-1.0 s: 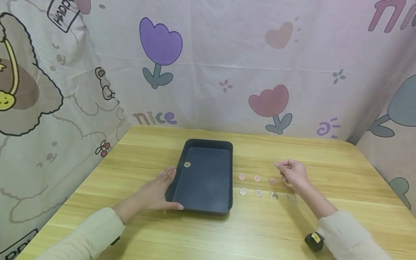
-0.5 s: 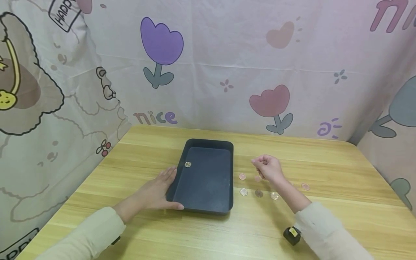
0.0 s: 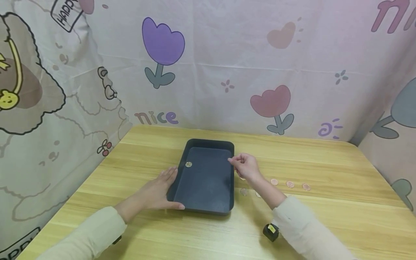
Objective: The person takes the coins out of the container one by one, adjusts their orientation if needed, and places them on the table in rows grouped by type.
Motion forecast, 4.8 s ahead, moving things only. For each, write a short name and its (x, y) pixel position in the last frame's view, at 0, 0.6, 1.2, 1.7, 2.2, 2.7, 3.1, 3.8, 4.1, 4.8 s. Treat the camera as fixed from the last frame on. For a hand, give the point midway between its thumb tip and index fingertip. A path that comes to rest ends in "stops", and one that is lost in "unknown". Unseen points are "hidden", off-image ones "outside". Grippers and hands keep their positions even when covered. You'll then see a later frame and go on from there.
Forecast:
gold coin: (188, 165) (188, 165) (188, 165) (188, 166) (186, 170) (186, 172) (189, 172) (201, 169) (207, 169) (226, 172)
right hand: (227, 162) (198, 160) (184, 160) (181, 166) (182, 169) (184, 173) (187, 173) (199, 170) (206, 171) (226, 175)

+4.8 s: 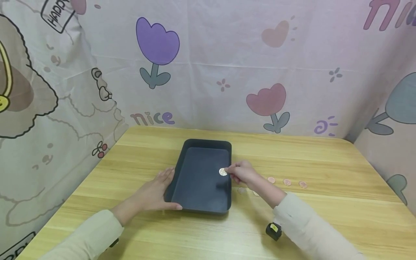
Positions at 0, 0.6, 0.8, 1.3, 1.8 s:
gold coin: (223, 172) (241, 175) (248, 177) (271, 182) (296, 192)
right hand: (223, 175) (241, 178) (249, 180) (271, 187) (297, 197)

